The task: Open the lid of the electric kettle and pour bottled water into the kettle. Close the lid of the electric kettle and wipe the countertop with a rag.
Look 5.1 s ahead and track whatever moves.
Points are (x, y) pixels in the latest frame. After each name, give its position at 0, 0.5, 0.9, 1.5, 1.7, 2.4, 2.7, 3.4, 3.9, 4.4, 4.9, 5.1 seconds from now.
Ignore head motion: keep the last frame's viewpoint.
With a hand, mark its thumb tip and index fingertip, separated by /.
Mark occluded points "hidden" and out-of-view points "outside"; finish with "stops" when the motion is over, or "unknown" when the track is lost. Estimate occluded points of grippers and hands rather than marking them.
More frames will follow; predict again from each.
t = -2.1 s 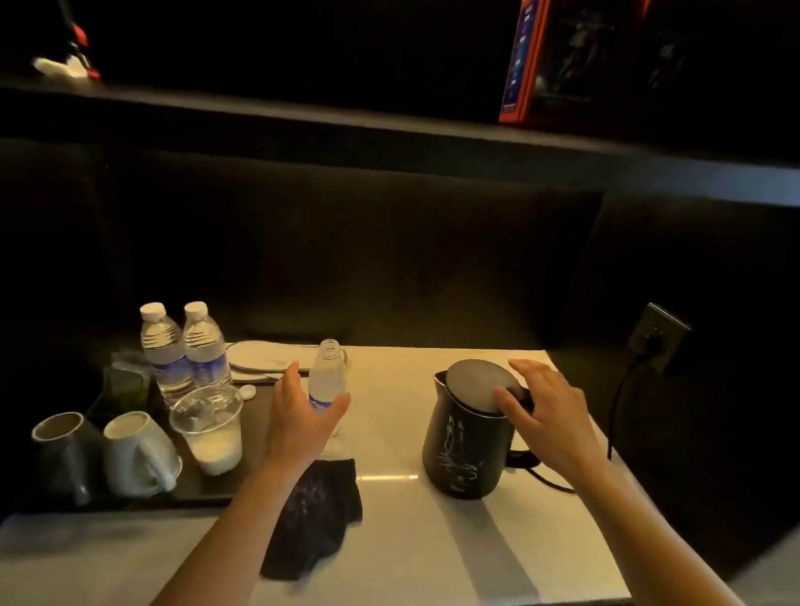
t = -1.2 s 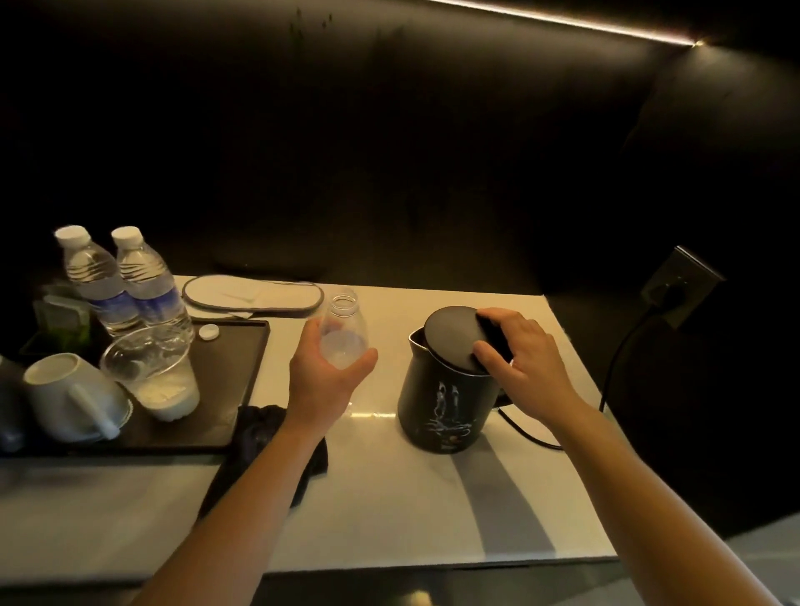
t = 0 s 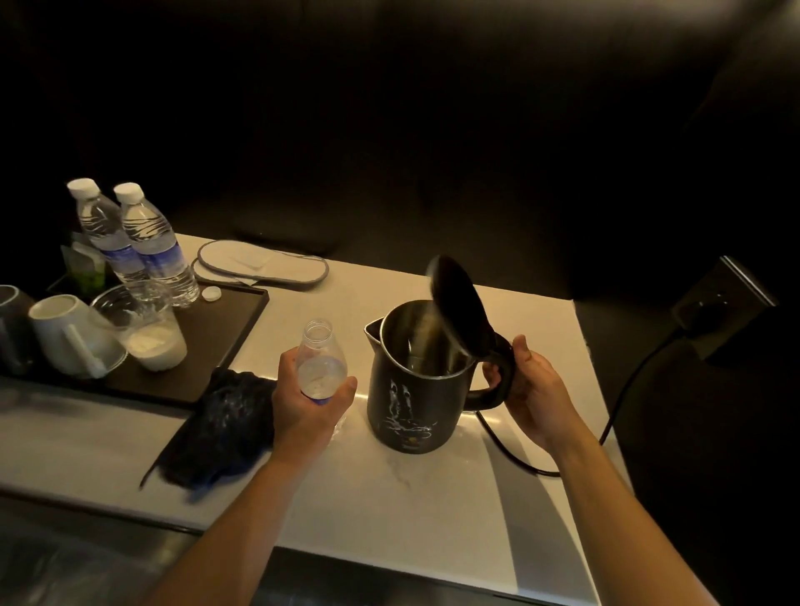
uncapped clear water bottle with blue label: (321, 372) (322, 373) (321, 335) (323, 299) (318, 295) (321, 286) (324, 274) (353, 272) (356, 283) (299, 292) (288, 304) (289, 304)
round black kettle lid: (460, 307) (454, 310) (480, 297) (497, 293) stops
left hand: (353, 380)/(316, 351) (354, 382)/(309, 347) (354, 349)/(316, 301) (353, 336)/(366, 282) (344, 332)/(361, 280) (359, 322)/(363, 274) (364, 314)/(365, 264) (364, 316)/(375, 269) (371, 326)/(378, 278) (330, 313)/(319, 266) (312, 315)/(291, 280) (312, 320)/(291, 282)
right hand: (515, 339)/(483, 361) (455, 351)/(472, 298) (493, 331)/(485, 307) (498, 334)/(493, 305) (493, 332)/(492, 305) (494, 334)/(498, 299) (493, 336)/(495, 299) (492, 333)/(499, 293) (492, 333)/(499, 294) (495, 331)/(498, 299) (497, 335)/(494, 309) (495, 332)/(494, 310)

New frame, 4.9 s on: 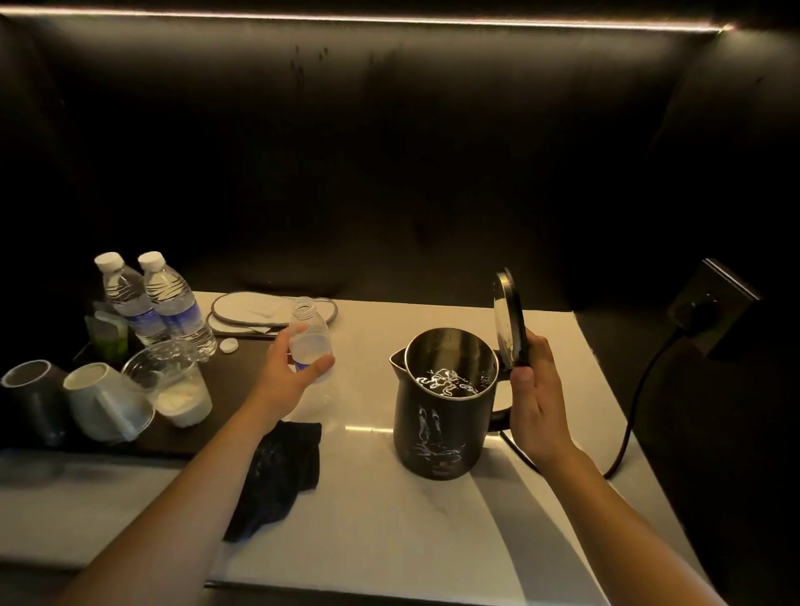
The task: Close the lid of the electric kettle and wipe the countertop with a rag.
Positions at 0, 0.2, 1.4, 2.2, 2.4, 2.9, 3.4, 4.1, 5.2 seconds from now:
round black kettle lid: (509, 319) (508, 319) (448, 355) stops
dark cloth rag: (278, 476) (278, 476) (278, 476) (254, 472) (254, 474) (427, 437) (402, 443) (410, 439) (395, 415)
left hand: (333, 356)/(308, 325) (333, 360)/(309, 326) (409, 387)/(410, 364) (308, 457)/(291, 424) (293, 462)/(290, 445) (418, 407)/(394, 365) (420, 433)/(388, 409) (423, 434)/(395, 407) (396, 383)/(398, 353)
right hand: (513, 355)/(505, 330) (511, 353)/(505, 331) (453, 361)/(444, 323) (463, 347)/(466, 371) (467, 347)/(464, 373) (469, 349)/(465, 373) (465, 352)/(471, 389) (467, 347)/(479, 389) (468, 347)/(480, 388)

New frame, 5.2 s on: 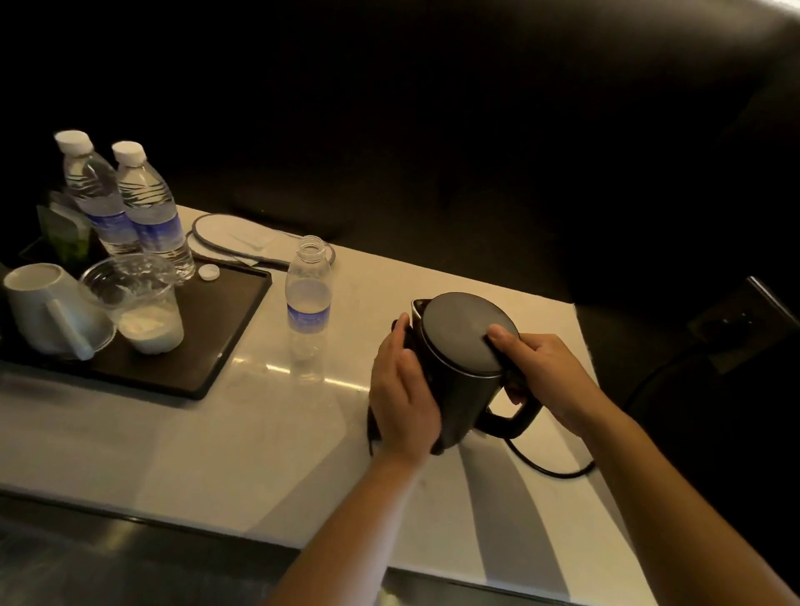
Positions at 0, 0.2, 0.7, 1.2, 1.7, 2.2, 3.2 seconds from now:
dark cloth rag: (408, 385) (403, 385) (400, 379) (394, 427) (227, 424) (235, 403) (246, 413)
left hand: (403, 348)/(409, 316) (402, 323)/(436, 320) (409, 319)/(440, 326) (393, 352)/(410, 347) (307, 411)/(307, 363) (309, 412)/(310, 368) (271, 469)/(277, 427)
right hand: (493, 324)/(489, 368) (494, 323)/(487, 364) (492, 320)/(485, 357) (493, 317)/(490, 357) (497, 321)/(488, 350) (508, 321)/(495, 336) (528, 332)/(526, 344)

